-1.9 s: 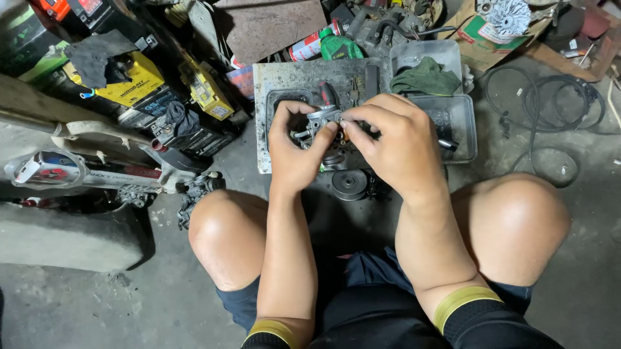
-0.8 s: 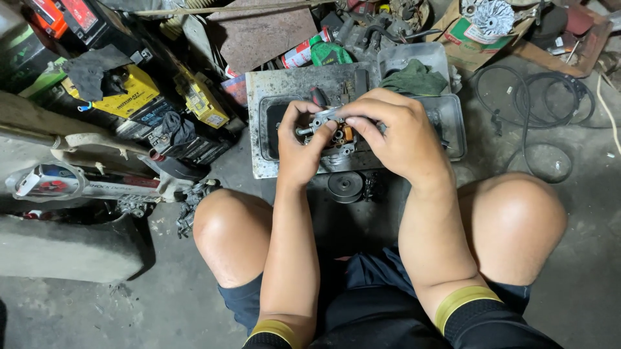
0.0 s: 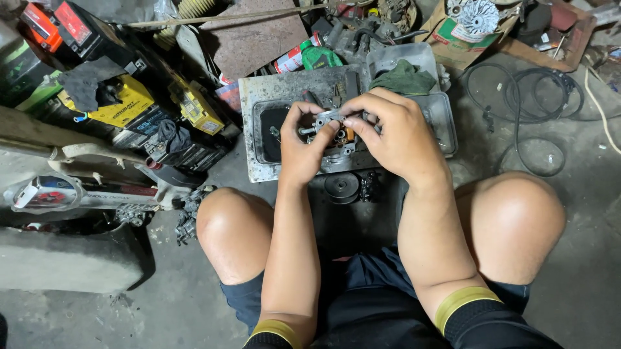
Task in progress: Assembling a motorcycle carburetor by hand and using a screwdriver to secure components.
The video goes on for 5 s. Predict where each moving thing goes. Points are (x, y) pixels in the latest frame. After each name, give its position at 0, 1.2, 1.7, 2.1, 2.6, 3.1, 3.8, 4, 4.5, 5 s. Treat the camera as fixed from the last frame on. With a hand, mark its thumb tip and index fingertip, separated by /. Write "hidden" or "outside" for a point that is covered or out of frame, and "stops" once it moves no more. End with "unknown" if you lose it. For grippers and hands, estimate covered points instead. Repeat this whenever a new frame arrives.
silver carburetor with orange float: (333, 135) (331, 136) (297, 129) (297, 137) (290, 141) (290, 140) (303, 136) (310, 135) (319, 135) (321, 134)
red and black screwdriver: (311, 99) (311, 99) (311, 99) (311, 99) (311, 99) (320, 105) (363, 26) (367, 40) (367, 61) (359, 62)
left hand: (335, 121)/(320, 112) (333, 125)/(319, 114) (288, 118)/(277, 112) (289, 124)/(278, 115) (281, 133)/(271, 123) (283, 131)/(271, 122) (297, 123)/(286, 121) (303, 122)/(293, 119) (315, 119)/(303, 113) (316, 118)/(304, 112)
right hand: (349, 116)/(343, 111) (348, 121)/(347, 112) (382, 88)/(379, 84) (336, 126)/(334, 112) (330, 142)/(329, 130) (331, 123)/(336, 122) (363, 63)/(367, 60) (361, 79)/(365, 72) (356, 92)/(347, 93) (349, 92)/(342, 94)

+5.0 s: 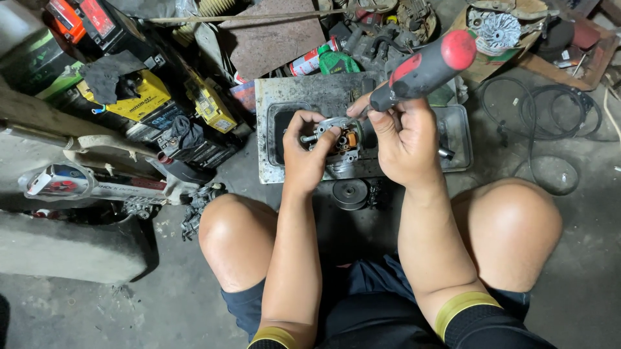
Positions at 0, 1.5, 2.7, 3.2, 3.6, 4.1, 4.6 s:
silver carburetor with orange float: (339, 142) (339, 150) (348, 153) stops
red and black screwdriver: (408, 83) (409, 151) (424, 135) (430, 150) (433, 161) (435, 165) (446, 169)
left hand: (335, 126)/(322, 119) (339, 138)/(328, 134) (351, 142)/(338, 137) stops
right hand: (375, 104)/(367, 105) (367, 142)/(474, 61) (462, 140)/(458, 111) (466, 156)/(442, 132) (479, 174)/(443, 136) (483, 202)/(446, 133) (444, 192)/(485, 143)

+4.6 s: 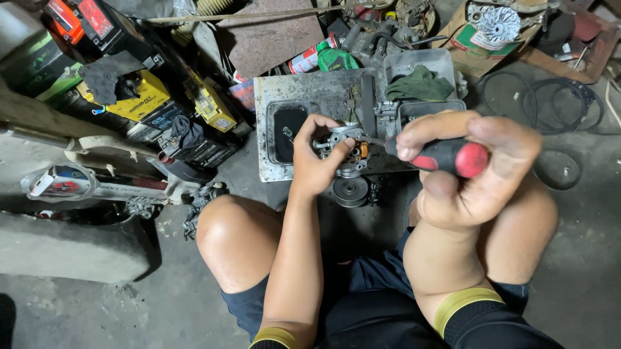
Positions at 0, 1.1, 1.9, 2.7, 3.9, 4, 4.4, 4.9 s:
silver carburetor with orange float: (345, 148) (345, 148) (342, 145) (342, 145) (344, 147) (344, 147) (343, 147) (333, 142)
red and black screwdriver: (430, 154) (426, 155) (420, 143) (420, 145) (402, 161) (410, 165) (426, 167) (415, 161)
left hand: (348, 137)/(337, 130) (346, 137)/(333, 130) (343, 135)/(330, 128) (343, 134)/(330, 128) (346, 136)/(333, 129) (346, 135)/(334, 128) (345, 136)/(332, 128) (339, 135)/(323, 128)
right hand: (438, 183)/(478, 134) (431, 183)/(474, 146) (468, 161)/(448, 135) (431, 156)/(479, 137) (420, 201)/(438, 156) (426, 197)/(444, 156) (494, 188)/(429, 181) (482, 183)/(423, 161)

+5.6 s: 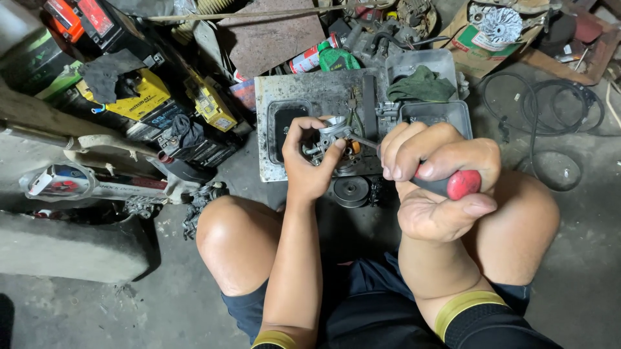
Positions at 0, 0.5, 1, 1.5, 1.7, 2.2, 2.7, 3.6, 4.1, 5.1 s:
silver carburetor with orange float: (334, 144) (335, 142) (341, 147) (335, 147) (337, 150) (340, 174) (308, 179) (314, 167) (318, 141) (331, 141)
red and black screwdriver: (425, 172) (436, 158) (451, 154) (469, 160) (454, 160) (415, 131) (368, 111) (348, 110) stops
left hand: (339, 139)/(323, 131) (340, 136)/(324, 130) (341, 139)/(327, 129) (336, 139)/(323, 129) (333, 141)/(323, 130) (318, 164)/(331, 145) (262, 179)/(296, 148) (272, 169)/(296, 139) (298, 135)/(302, 122) (319, 127)/(315, 123)
right hand: (488, 205)/(434, 172) (495, 184)/(438, 154) (423, 172)/(407, 144) (427, 154)/(380, 144) (401, 142)/(390, 131) (373, 100)/(383, 80) (354, 128)/(355, 126) (366, 137)/(368, 140) (370, 134)/(371, 136) (338, 162)/(331, 110)

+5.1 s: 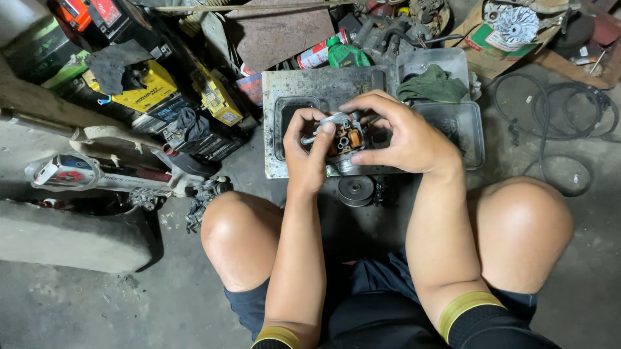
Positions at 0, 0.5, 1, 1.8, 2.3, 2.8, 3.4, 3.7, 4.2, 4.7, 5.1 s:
silver carburetor with orange float: (342, 140) (340, 145) (340, 146) (358, 147) (364, 142) (352, 136) (347, 134) (340, 131) (337, 132) (357, 141) (356, 141)
left hand: (330, 125)/(325, 121) (323, 124)/(327, 123) (321, 120)/(328, 122) (340, 123)/(348, 123) (343, 123)/(351, 116) (323, 120)/(342, 110) (320, 113)/(335, 107) (311, 106)/(318, 104) (310, 111)/(316, 107) (344, 118)/(345, 117) (341, 115)/(346, 120)
right hand: (348, 162)/(343, 108) (350, 160)/(344, 113) (348, 163)/(345, 115) (369, 166)/(367, 115) (427, 92)/(409, 100) (433, 85)/(424, 109) (378, 129)/(368, 112) (377, 141)/(362, 138) (350, 178)/(361, 184) (367, 159)/(370, 115) (363, 154)/(370, 121)

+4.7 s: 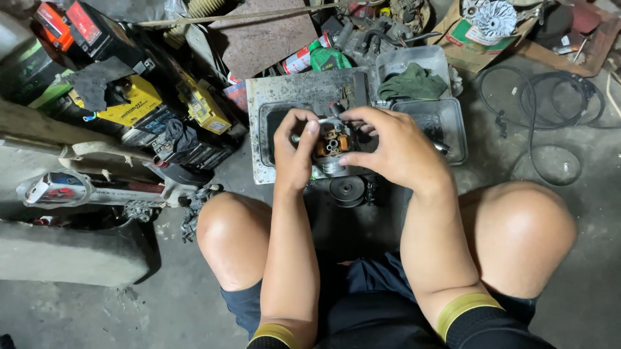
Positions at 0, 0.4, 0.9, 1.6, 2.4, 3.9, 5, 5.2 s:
silver carburetor with orange float: (332, 144) (331, 144) (307, 126) (282, 123) (296, 133) (344, 157) (311, 157) (303, 139)
left hand: (317, 122)/(319, 122) (314, 120)/(321, 124) (280, 112)/(283, 111) (248, 115)/(249, 120) (264, 121)/(260, 111) (317, 138)/(332, 117) (267, 133)/(302, 118) (263, 124)/(291, 110)
right hand: (342, 162)/(343, 118) (337, 157)/(343, 124) (348, 155)/(358, 109) (368, 131)/(378, 99) (362, 126)/(341, 119) (409, 97)/(371, 91) (357, 128)/(351, 130) (363, 123)/(366, 125)

